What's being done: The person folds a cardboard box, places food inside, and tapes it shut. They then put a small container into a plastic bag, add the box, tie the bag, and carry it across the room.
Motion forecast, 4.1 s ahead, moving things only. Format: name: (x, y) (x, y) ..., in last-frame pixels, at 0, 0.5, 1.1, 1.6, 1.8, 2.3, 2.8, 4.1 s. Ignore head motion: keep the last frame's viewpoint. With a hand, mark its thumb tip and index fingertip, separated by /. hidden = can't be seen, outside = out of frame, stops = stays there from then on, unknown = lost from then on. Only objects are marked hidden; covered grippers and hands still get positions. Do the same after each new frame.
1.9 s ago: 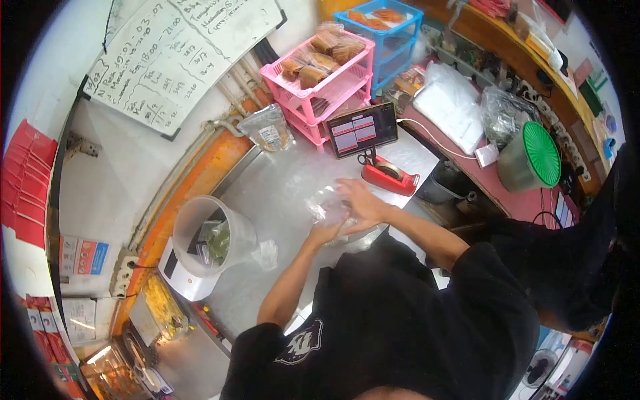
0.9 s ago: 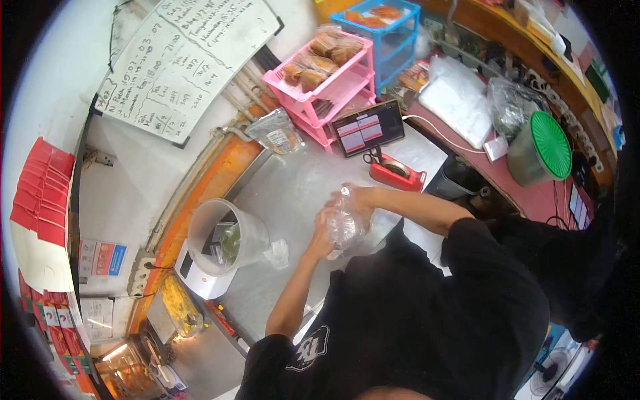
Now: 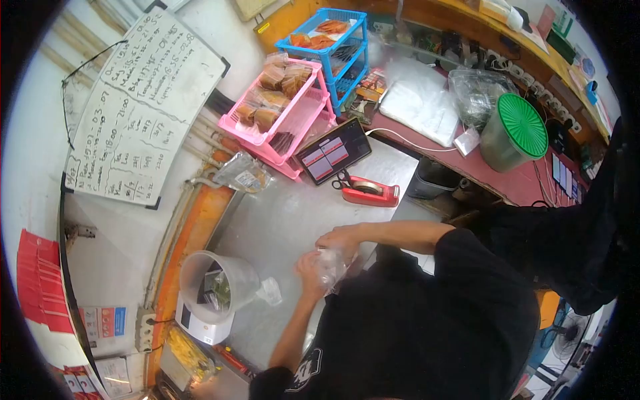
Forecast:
clear plastic bag with food box: (331, 265) (325, 257) (326, 258) (325, 254) (325, 258) (324, 257) (319, 262) (313, 265)
left hand: (328, 270)/(321, 258) (325, 270)/(319, 264) (323, 272)/(320, 268) (322, 268)/(318, 263) (322, 269)/(318, 265) (327, 271)/(317, 267) (323, 281)/(315, 271) (313, 280)/(313, 274)
right hand: (345, 262)/(322, 250) (364, 110)/(363, 110) (365, 102)/(360, 99) (361, 96)/(359, 94) (364, 94)/(363, 94) (368, 66)/(365, 65) (307, 260)/(308, 258) (318, 265)/(318, 262)

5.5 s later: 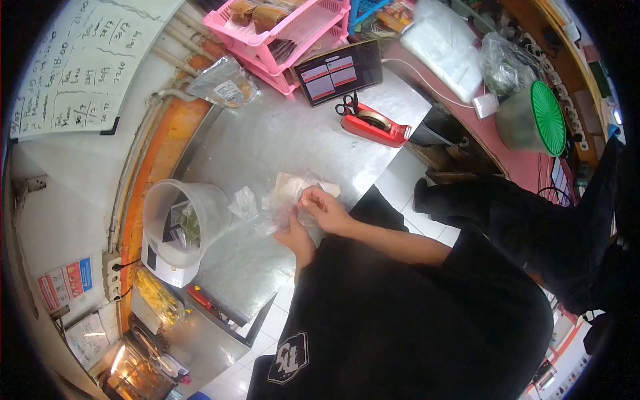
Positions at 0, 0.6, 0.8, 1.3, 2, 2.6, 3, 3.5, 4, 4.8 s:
clear plastic bag with food box: (298, 197) (304, 192) (297, 187) (296, 198) (511, 139) (565, 113) stops
left hand: (293, 207)/(288, 203) (290, 198)/(289, 192) (289, 193)/(289, 190) (277, 220)/(277, 216) (317, 171)/(330, 169) (304, 187)/(310, 184) (282, 222)/(285, 217) (308, 258)/(300, 254) (314, 260)/(312, 263) (339, 297)/(337, 293)
right hand: (305, 203)/(302, 205) (310, 190)/(308, 190) (310, 188)/(308, 187) (302, 209)/(301, 197) (539, 140)/(544, 146) (551, 80)/(563, 87) (345, 87)/(356, 91) (328, 94)/(343, 87) (400, 106)/(398, 107) (376, 233)/(377, 240)

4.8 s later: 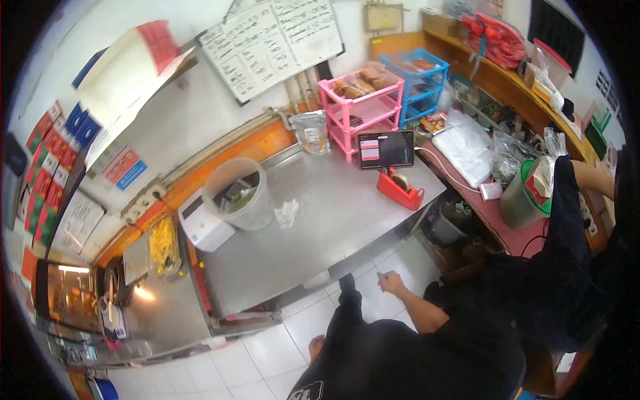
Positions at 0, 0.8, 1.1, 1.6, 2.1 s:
left hand: (323, 338)/(322, 336) outside outside outside outside
right hand: (380, 274)/(379, 284) (249, 370)/(252, 367) outside outside unknown

